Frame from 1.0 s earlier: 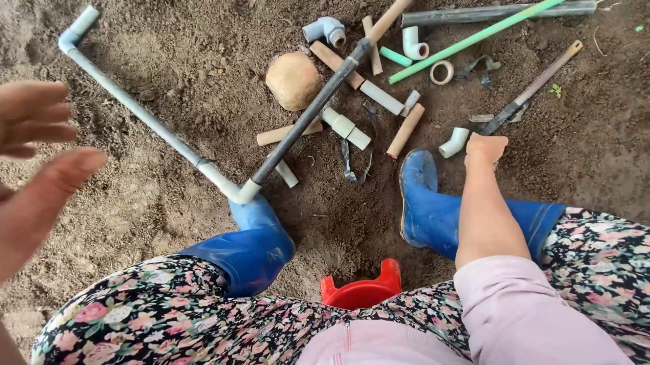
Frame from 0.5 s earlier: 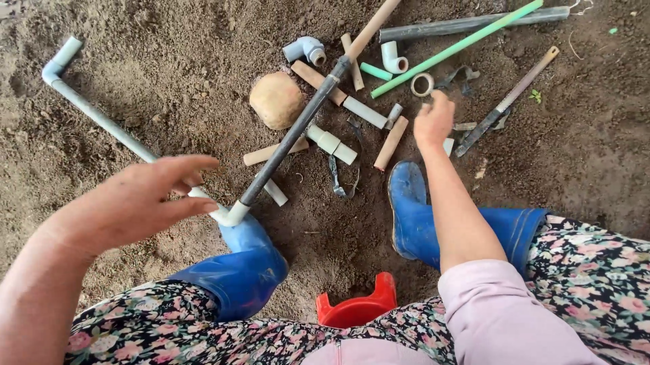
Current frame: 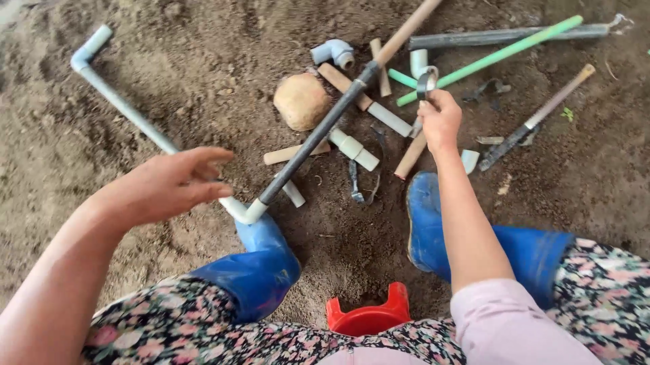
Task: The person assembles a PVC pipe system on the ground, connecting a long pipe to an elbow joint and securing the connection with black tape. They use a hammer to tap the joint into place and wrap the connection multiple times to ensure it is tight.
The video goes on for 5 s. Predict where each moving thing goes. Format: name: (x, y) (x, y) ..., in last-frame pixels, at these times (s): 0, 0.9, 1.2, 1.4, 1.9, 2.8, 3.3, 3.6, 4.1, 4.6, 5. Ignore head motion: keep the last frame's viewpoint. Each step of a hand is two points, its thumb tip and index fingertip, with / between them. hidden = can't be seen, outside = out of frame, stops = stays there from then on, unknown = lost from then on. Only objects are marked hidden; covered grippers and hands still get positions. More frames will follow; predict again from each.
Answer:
roll of black tape: (427, 83) (221, 134) (226, 140) (238, 136) (242, 140) (233, 153) (249, 174) (246, 153) (251, 156) (215, 167) (197, 214)
left hand: (231, 191)/(233, 158) (232, 152)/(229, 123) (244, 161)/(227, 104) (241, 160)/(229, 103) (234, 160)/(238, 104) (207, 164)/(221, 134) (230, 160)/(236, 145) (273, 186)/(253, 137) (257, 188)/(248, 153) (210, 167)/(212, 167) (185, 192)/(192, 196)
right hand: (421, 105)/(422, 97) (257, 152)/(256, 145) (239, 154)/(242, 149) (244, 150)/(243, 143) (250, 148)/(251, 142) (266, 142)/(255, 129) (252, 153)/(253, 145) (255, 150)/(257, 150) (275, 130)/(282, 134) (234, 157)/(235, 158) (230, 176)/(230, 170)

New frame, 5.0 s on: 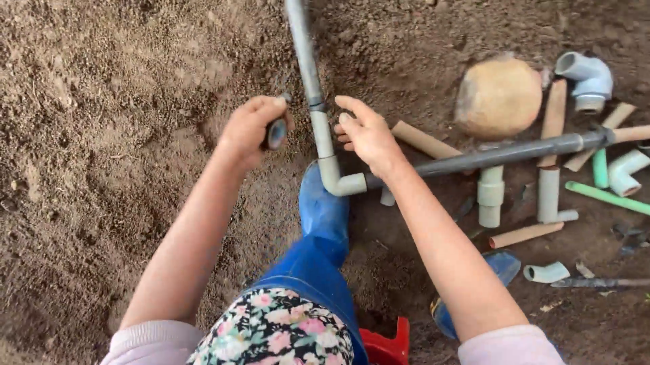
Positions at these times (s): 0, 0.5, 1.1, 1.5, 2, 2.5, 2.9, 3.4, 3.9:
roll of black tape: (275, 133) (290, 132) (296, 132) (290, 130) (291, 119) (296, 113) (286, 115) (290, 116) (283, 120)
left hand: (282, 96)/(282, 102) (301, 104)/(300, 110) (307, 104)/(305, 108) (302, 102)/(300, 108) (309, 97)/(307, 99) (316, 107)/(316, 105) (305, 110)/(303, 108) (310, 108)/(311, 108) (300, 115)/(299, 116)
right hand: (344, 113)/(342, 99) (337, 96)/(334, 96) (322, 97)/(326, 99) (317, 100)/(314, 101) (312, 112)/(311, 105) (318, 113)/(317, 100) (318, 113)/(309, 99) (318, 112)/(311, 97) (316, 113)/(312, 106)

